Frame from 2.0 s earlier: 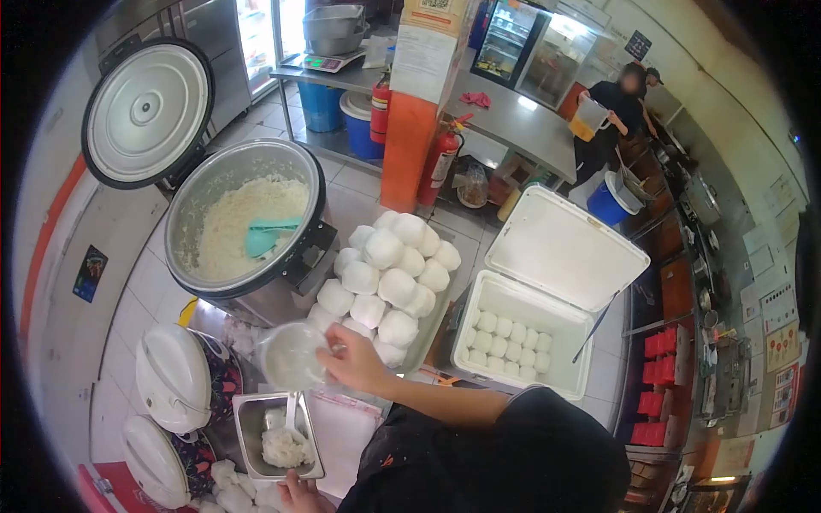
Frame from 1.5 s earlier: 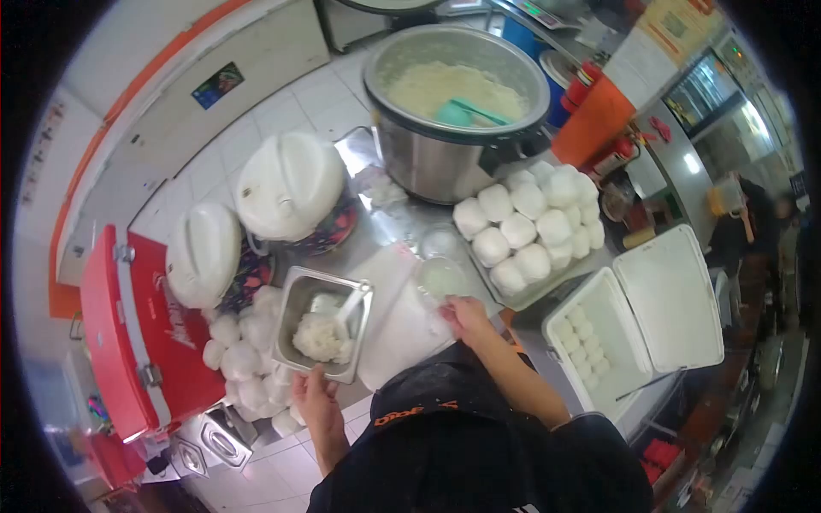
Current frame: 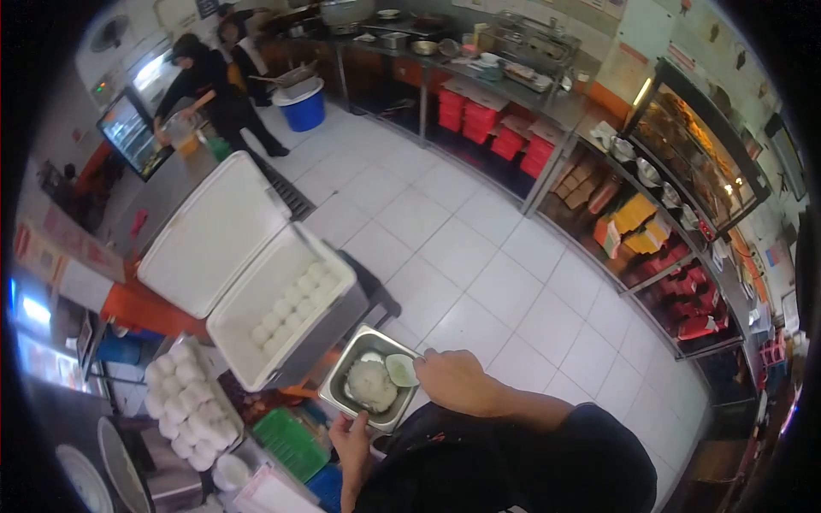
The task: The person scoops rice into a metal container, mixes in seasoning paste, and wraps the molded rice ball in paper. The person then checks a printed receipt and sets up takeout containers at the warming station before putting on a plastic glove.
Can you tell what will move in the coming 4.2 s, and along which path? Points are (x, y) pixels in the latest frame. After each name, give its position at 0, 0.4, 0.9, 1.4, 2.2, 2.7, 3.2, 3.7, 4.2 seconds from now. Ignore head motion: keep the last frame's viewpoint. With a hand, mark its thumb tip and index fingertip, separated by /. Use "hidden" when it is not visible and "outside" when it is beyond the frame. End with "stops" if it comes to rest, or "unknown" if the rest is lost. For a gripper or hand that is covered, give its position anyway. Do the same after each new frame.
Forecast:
square stainless steel rice container: (372, 378) (491, 221) (528, 109) (543, 81) (545, 73) stops
white plastic rice paddle: (405, 371) (506, 219) (536, 114) (549, 87) stops
translucent square plastic lid: hidden hidden (541, 38) (541, 38) (541, 38) (540, 33) (521, 18) (511, 31) (514, 32)
left hand: (363, 411)/(363, 412) (477, 241)/(477, 242) (519, 111)/(519, 114) (533, 76)/(531, 78) (537, 40)/(535, 43) (540, 30)/(540, 33) (520, 15)/(518, 16) (509, 31)/(508, 31) (511, 32)/(511, 32)
right hand: (432, 379)/(431, 371) (537, 221)/(532, 207) (576, 261)/(573, 271) (579, 178)/(577, 184) (573, 55)/(573, 58) (570, 45)/(568, 46) (550, 29)/(551, 30) (551, 32)/(552, 35) (549, 28)/(550, 27)

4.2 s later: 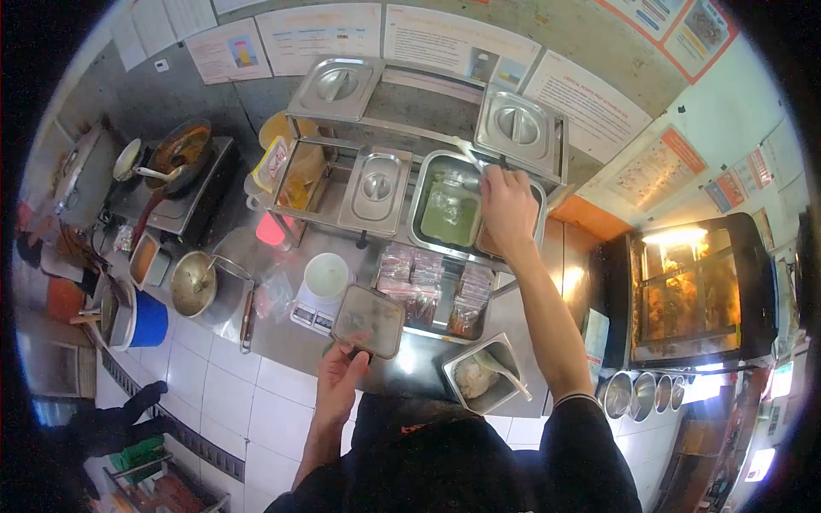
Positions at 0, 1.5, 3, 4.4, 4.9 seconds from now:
translucent square plastic lid: (368, 321) (364, 320) (425, 367) (345, 302) (365, 288)
long white measuring spoon: (476, 159) (467, 197) (498, 408) (466, 196) (536, 276)
left hand: (364, 355)/(362, 345) (360, 355)/(359, 341) (388, 347)/(394, 330) (336, 335)/(336, 325) (354, 322)/(353, 304)
right hand: (488, 184)/(491, 179) (463, 203)/(469, 197) (493, 416)/(496, 397) (457, 199)/(465, 203) (538, 279)/(540, 275)

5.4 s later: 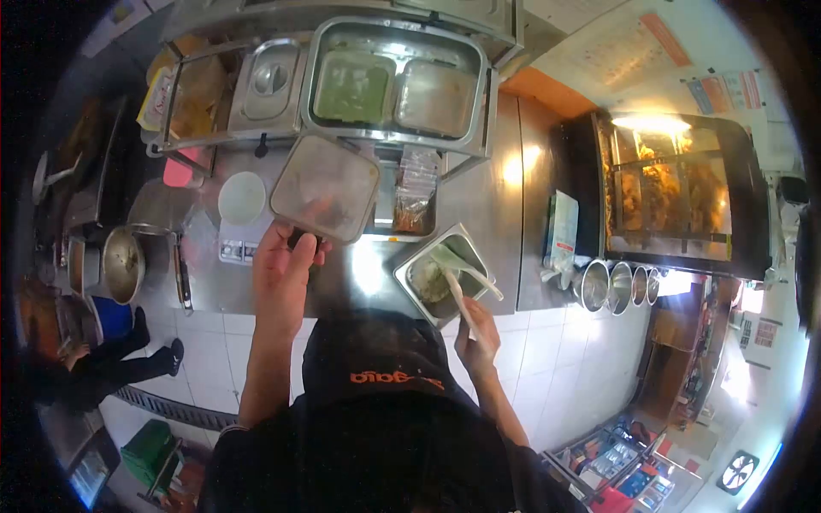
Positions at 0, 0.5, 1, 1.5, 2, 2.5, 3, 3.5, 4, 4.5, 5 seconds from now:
white plastic rice paddle: (463, 267) (463, 267) (463, 267) (463, 267) (463, 267) (463, 267) (463, 267) (463, 267) (463, 267) (443, 289) (436, 291)
translucent square plastic lid: (325, 187) (262, 210) (249, 211) (331, 96) (350, 92) stops
long white measuring spoon: (459, 299) (366, 80) (434, 61) (528, 224) (470, 310) (535, 235) (367, 26) (359, 37) (376, 47) hidden hidden
left hand: (307, 233)/(311, 214) (258, 265)/(253, 247) (245, 262)/(240, 235) (314, 138)/(312, 110) (338, 128)/(333, 112) (354, 127)/(340, 129) (351, 126)/(332, 138) (361, 170)/(346, 172) (415, 303)/(407, 303) (413, 299)/(411, 299) (414, 295)/(410, 300)
right hand: (467, 313)/(464, 306) (364, 97)/(366, 78) (416, 59)/(427, 56) (536, 229)/(538, 218) (467, 311)/(468, 301) (533, 242)/(540, 235) (394, 48)/(392, 36) (381, 50)/(382, 46) (494, 275)/(508, 261) (466, 297)/(466, 302) (449, 306)/(452, 308)

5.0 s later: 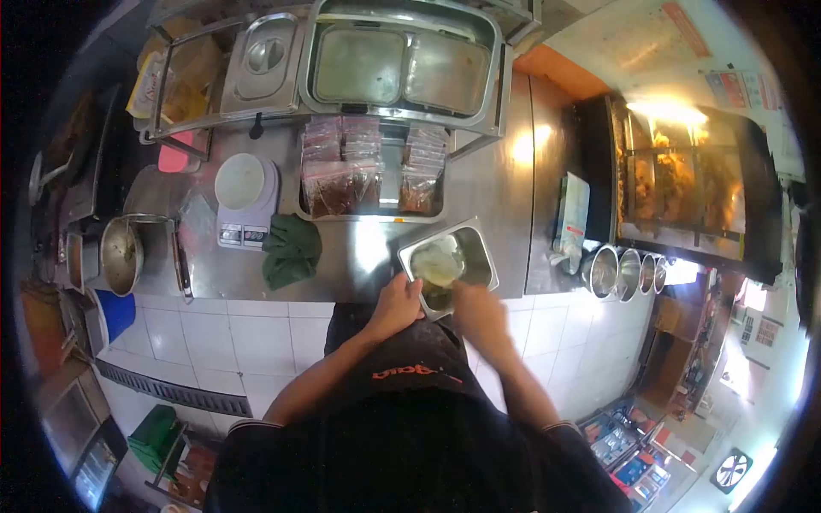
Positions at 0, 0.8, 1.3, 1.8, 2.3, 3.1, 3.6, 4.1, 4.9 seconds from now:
white plastic rice paddle: (444, 274) (463, 266) (441, 274) (449, 289) (435, 292) (445, 278) (450, 270) (440, 276) (438, 287)
right hand: (458, 293)/(461, 295) (487, 276)/(487, 275) (459, 285)/(457, 284) (458, 314)/(460, 307) (460, 304)/(457, 305) (478, 284)/(479, 283) (455, 300)/(461, 293) (455, 296)/(454, 296) (454, 312)/(455, 311)

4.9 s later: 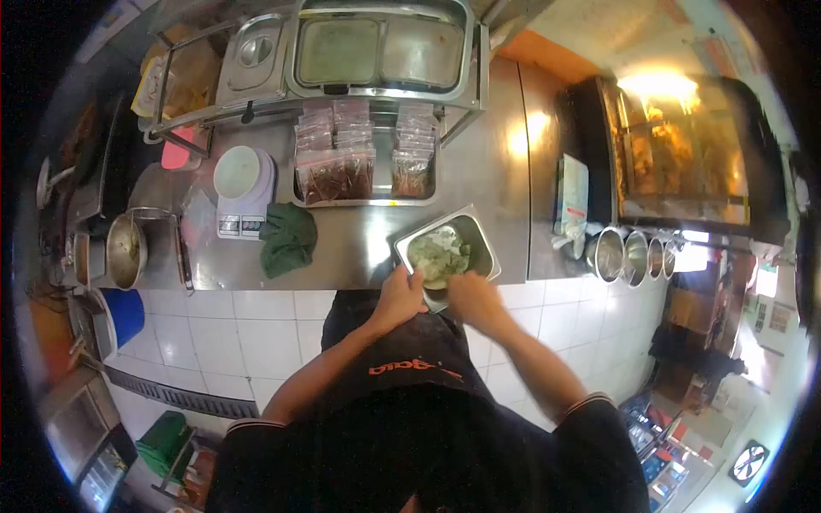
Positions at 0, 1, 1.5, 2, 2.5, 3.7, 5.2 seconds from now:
square stainless steel rice container: (448, 256) (444, 259) (442, 255) (442, 254) (438, 271) (557, 499) outside
white plastic rice paddle: (440, 269) (474, 253) (446, 263) (464, 240) hidden (546, 506) outside
left hand: (422, 272)/(418, 276) (419, 273)/(415, 280) (417, 267)/(412, 272) (418, 267)/(413, 274) (411, 280)/(402, 280) (565, 495)/(563, 492) outside
right hand: (457, 292)/(458, 292) (476, 276)/(480, 277) (466, 266)/(454, 263) (472, 263)/(467, 262) (449, 291)/(453, 291) (426, 480)/(422, 479) outside

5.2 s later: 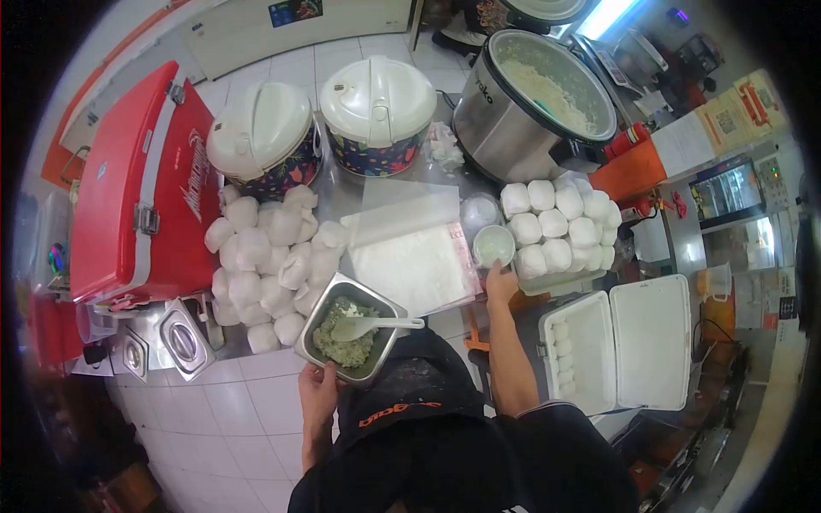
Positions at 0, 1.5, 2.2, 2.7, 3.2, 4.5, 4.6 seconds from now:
square stainless steel rice container: (350, 331) (362, 291) (360, 284) (361, 290) (377, 291) (279, 347) (270, 355)
white plastic rice paddle: (375, 324) (374, 274) (366, 286) (360, 303) (380, 296) (308, 333) (292, 339)
small translucent round rice mold bowl: (494, 246) hidden hidden (429, 258) stops
left hand: (332, 360)/(337, 358) (358, 324)/(356, 322) (349, 324)/(345, 322) (353, 325)/(355, 321) (363, 325)/(366, 320) (277, 379)/(284, 369) (269, 388)/(277, 381)
right hand: (501, 269)/(506, 271) (393, 265)/(386, 250) (386, 283)/(397, 281) (371, 295)/(382, 299) (393, 291)/(403, 303) (321, 326)/(330, 335) (305, 335)/(316, 343)

